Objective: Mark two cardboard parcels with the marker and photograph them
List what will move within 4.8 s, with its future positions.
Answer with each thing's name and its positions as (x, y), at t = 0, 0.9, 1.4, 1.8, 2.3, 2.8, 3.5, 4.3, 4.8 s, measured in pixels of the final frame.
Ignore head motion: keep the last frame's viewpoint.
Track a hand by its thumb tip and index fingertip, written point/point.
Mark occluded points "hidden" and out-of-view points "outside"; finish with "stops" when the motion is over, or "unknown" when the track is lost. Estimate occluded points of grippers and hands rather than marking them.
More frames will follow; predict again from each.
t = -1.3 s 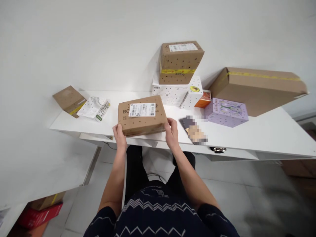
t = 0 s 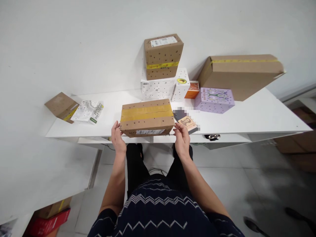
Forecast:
black marker pen: hidden hidden hidden hidden (189, 113) (176, 112) (173, 112) (189, 111) hidden
left hand: (117, 128)/(116, 121) (128, 138)/(120, 131) (135, 138)/(127, 128) (147, 137)/(146, 132) (151, 134)/(151, 128) (159, 133)/(160, 125) stops
right hand: (176, 130)/(175, 124) (169, 137)/(170, 133) (173, 133)/(171, 131) (169, 127)/(170, 126) (182, 118)/(185, 119) (165, 111)/(165, 111) (162, 112)/(162, 115) (180, 107)/(177, 110) (173, 125)/(173, 124)

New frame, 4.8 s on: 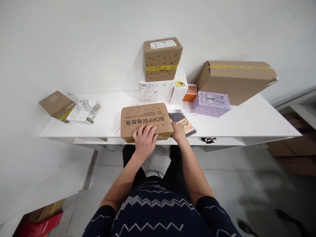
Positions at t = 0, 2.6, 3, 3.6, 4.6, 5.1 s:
cardboard parcel with BOPP print: (146, 122) (142, 122) (142, 122) (121, 118) (102, 110) (102, 110)
small dotted cardboard parcel with yellow tape: (162, 59) (162, 59) (162, 59) (162, 59) (162, 56) (145, 108)
smartphone with patterned back: (184, 124) (158, 134) (159, 134) (193, 121) (191, 128) (191, 128)
left hand: (156, 134)/(156, 127) (153, 136)/(152, 127) (153, 135)/(153, 127) (132, 125)/(134, 115) (153, 72)/(144, 63) (139, 129)/(132, 120)
right hand: (171, 128)/(171, 127) (166, 127)/(154, 127) (167, 127)/(151, 126) (189, 125)/(194, 120) (168, 75)/(176, 61) (157, 129)/(162, 116)

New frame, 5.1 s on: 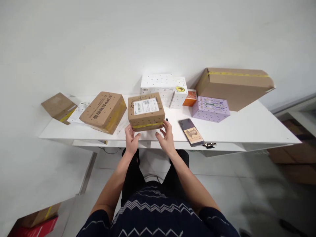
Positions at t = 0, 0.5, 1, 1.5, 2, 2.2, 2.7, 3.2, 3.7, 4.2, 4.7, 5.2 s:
small dotted cardboard parcel with yellow tape: (146, 112) (145, 122) (144, 122) (146, 127) (148, 128) (148, 128) (147, 129) (147, 128) (148, 128) (148, 130) (144, 126) (143, 126)
black marker pen: (167, 121) (167, 121) (167, 121) (167, 121) (167, 121) (167, 121) (167, 130) (167, 127) (170, 128) (193, 115) (163, 115) (160, 115)
left hand: (139, 132)/(133, 124) (133, 132)/(132, 126) (134, 129)/(133, 122) (136, 137)/(133, 128) (137, 144)/(135, 138) (137, 144)/(136, 138) (141, 141)/(139, 135) (143, 140)/(142, 135) (145, 139)/(144, 133) (153, 129)/(150, 121) stops
right hand: (157, 132)/(163, 120) (159, 137)/(162, 129) (163, 128)/(163, 125) (164, 135)/(165, 131) (162, 143)/(163, 140) (162, 143)/(163, 141) (170, 138)/(171, 135) (167, 131)/(169, 131) (170, 130)/(171, 133) (182, 111)/(181, 111) (157, 115)/(155, 116) (154, 114)/(153, 116)

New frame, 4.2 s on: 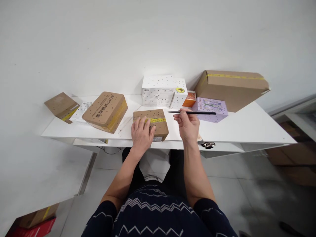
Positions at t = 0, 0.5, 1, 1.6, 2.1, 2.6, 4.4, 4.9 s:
black marker pen: (193, 113) (163, 111) (160, 112) (162, 112) (175, 118) (168, 124) (164, 122) (164, 122)
smartphone with patterned back: (199, 138) (199, 138) (199, 138) (199, 138) (199, 138) (199, 138) (149, 139) (148, 139)
right hand: (182, 110)/(181, 110) (158, 113)/(156, 115) (156, 113)/(154, 115) (156, 113)/(154, 115) (171, 121)/(171, 124) (168, 127)/(171, 127) (161, 132)/(140, 134) (160, 132)/(138, 132)

